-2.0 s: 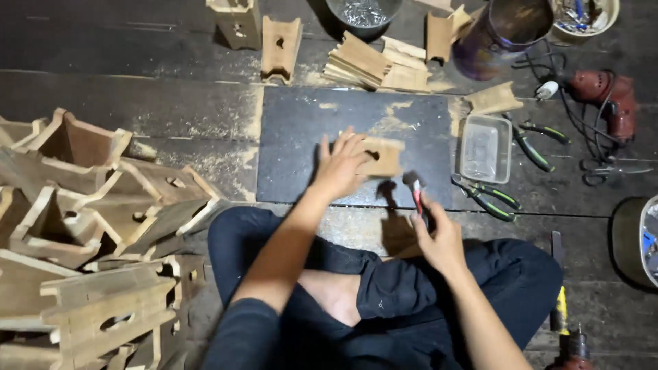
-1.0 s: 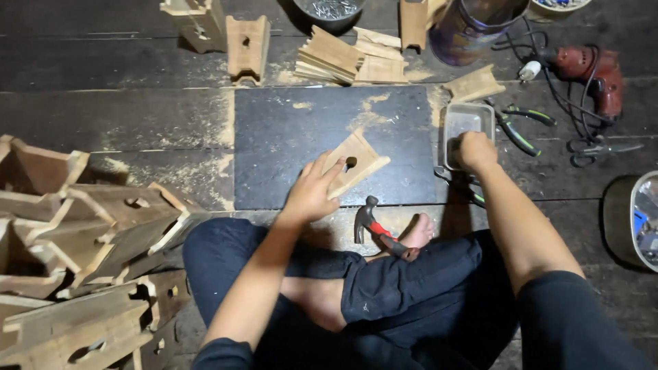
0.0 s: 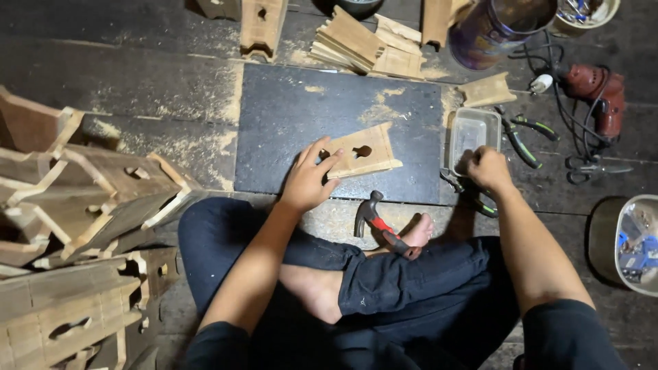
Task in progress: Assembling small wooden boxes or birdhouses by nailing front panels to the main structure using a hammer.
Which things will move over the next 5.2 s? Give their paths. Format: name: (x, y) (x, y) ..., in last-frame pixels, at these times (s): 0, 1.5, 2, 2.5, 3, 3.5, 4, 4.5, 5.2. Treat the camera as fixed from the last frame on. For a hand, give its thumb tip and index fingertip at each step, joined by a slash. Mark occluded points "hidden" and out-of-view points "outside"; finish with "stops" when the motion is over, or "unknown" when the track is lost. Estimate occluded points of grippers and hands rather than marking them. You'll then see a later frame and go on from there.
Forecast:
small wooden box with keyhole cutout: (360, 153) (368, 154) (367, 153) (369, 157) stops
left hand: (339, 183)/(344, 153) (347, 184)/(350, 155) stops
right hand: (472, 162)/(475, 159) (502, 138)/(504, 132) (384, 168)/(388, 164) (442, 156)/(439, 147) (478, 171)/(487, 169) (467, 177)/(475, 178) (478, 173)/(483, 171) (444, 150)/(447, 149) (391, 175)/(390, 171)

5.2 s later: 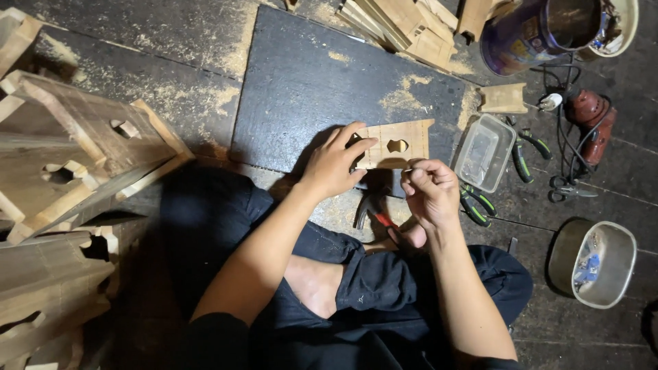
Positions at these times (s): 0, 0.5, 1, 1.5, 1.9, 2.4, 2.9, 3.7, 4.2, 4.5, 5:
claw hammer with red and black handle: (383, 220) (383, 220) (383, 220) (383, 220) (383, 220) (383, 220) (383, 218) (419, 186) (419, 184) (431, 189) (418, 193)
left hand: (363, 173)/(374, 144) (364, 173)/(374, 144) (363, 172)/(375, 145) (363, 172)/(374, 148) (366, 173)/(373, 147) (369, 166)/(372, 150) (369, 167)/(375, 150) (366, 164)/(367, 147) (361, 166)/(365, 153) (366, 167)/(364, 158) (369, 172)/(369, 160)
right hand: (417, 172)/(418, 168) (390, 169)/(392, 165) (383, 162)/(389, 164) (379, 157)/(377, 161) (383, 174)/(380, 128) (377, 169)/(385, 145) (387, 229)/(404, 203) (410, 215)/(419, 202) (409, 214)/(414, 198) (417, 211)/(428, 196) (406, 219)/(417, 201)

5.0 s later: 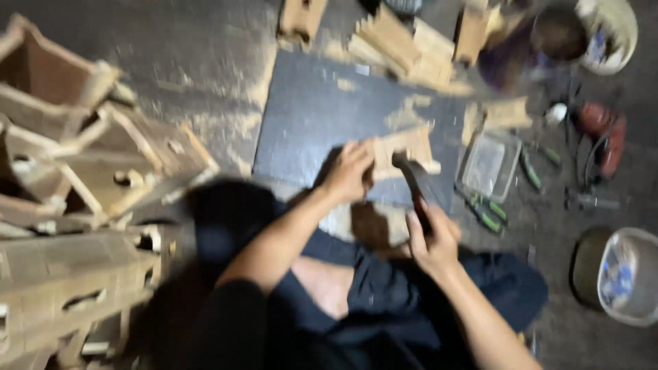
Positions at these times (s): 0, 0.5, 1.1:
small wooden box with keyhole cutout: (399, 154) (395, 141) (401, 156)
claw hammer with red and black handle: (417, 191) (414, 199) (404, 235)
left hand: (373, 178)/(372, 166) (378, 187)/(380, 161) (377, 184)/(373, 143)
right hand: (408, 215)/(417, 198) (436, 212)/(439, 205) (485, 182)/(486, 176)

